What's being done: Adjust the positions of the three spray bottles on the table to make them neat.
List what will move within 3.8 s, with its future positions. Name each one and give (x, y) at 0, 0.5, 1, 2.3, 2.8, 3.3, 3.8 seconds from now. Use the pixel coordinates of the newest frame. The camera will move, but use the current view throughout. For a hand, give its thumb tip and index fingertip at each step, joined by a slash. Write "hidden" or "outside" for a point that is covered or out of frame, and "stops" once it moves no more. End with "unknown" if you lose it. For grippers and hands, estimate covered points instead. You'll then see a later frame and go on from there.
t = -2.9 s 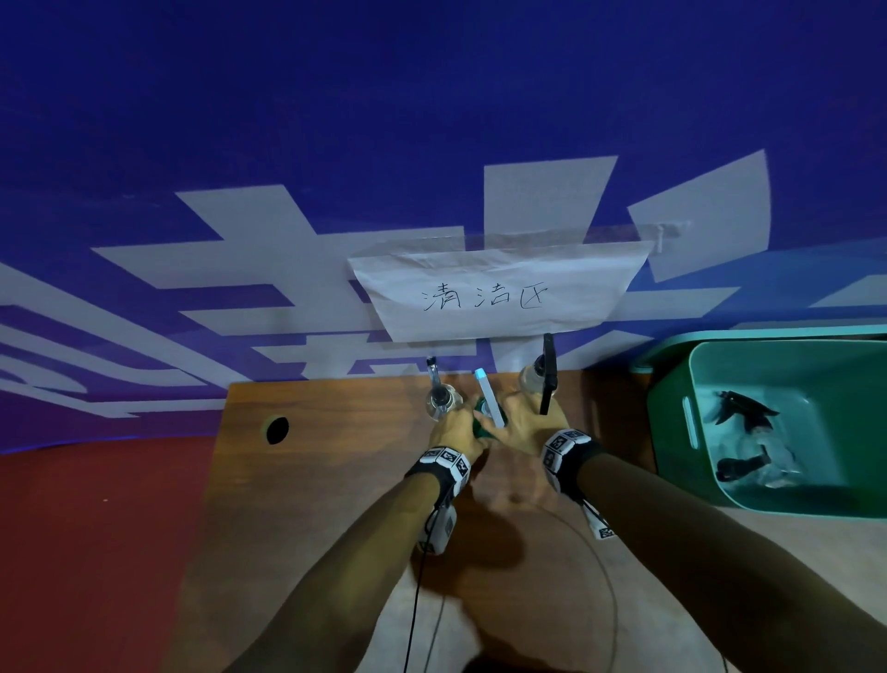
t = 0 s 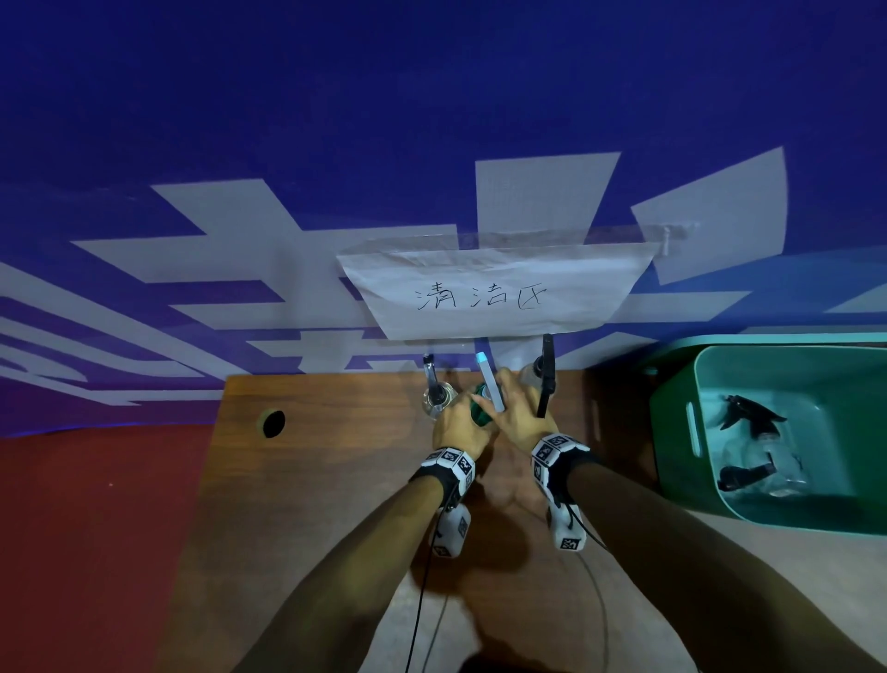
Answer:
green spray bottle with light blue nozzle: (485, 400) (485, 399) (486, 397) (516, 401) stops
left hand: (490, 424)/(487, 406) (484, 429)/(481, 406) (484, 430)/(470, 385) (529, 404)/(522, 354) (537, 393)/(556, 389) (538, 398)/(545, 404) (551, 407)/(548, 403)
right hand: (475, 395)/(492, 387) (487, 398)/(499, 377) (479, 392)/(499, 375) (547, 383)/(533, 364) (538, 384)/(554, 366) (540, 382)/(562, 375) (548, 380)/(568, 385)

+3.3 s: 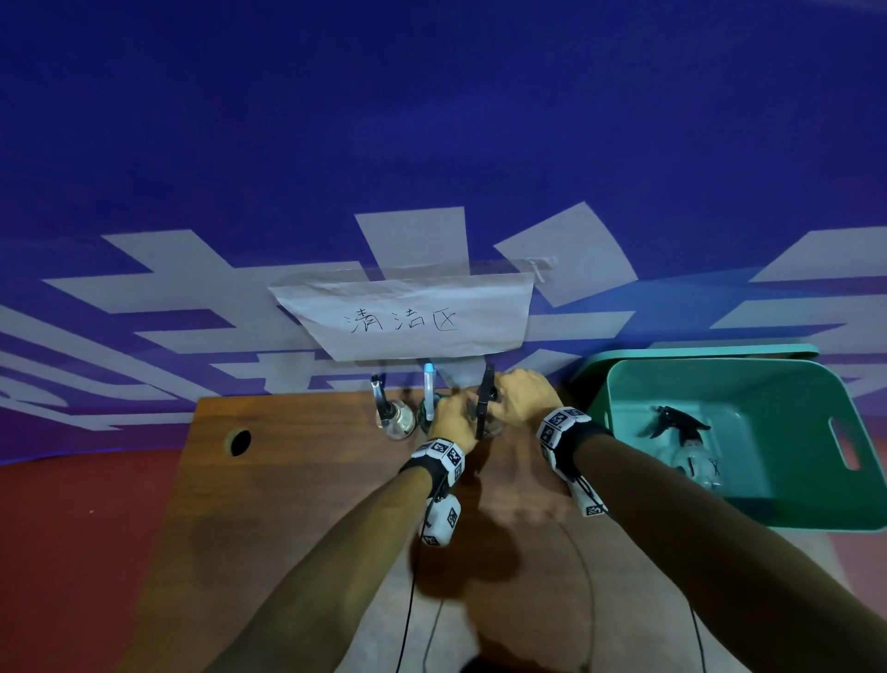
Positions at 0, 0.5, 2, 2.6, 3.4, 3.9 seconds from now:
left hand: (477, 412)/(482, 417) (487, 420)/(486, 417) (411, 448)/(380, 439) (443, 435)/(381, 400) (408, 418)/(398, 414) (409, 421)/(401, 415)
right hand: (474, 397)/(497, 390) (480, 394)/(500, 399) (484, 416)/(485, 397) (477, 410)/(484, 392) (470, 407)/(479, 387) (481, 408)/(481, 386)

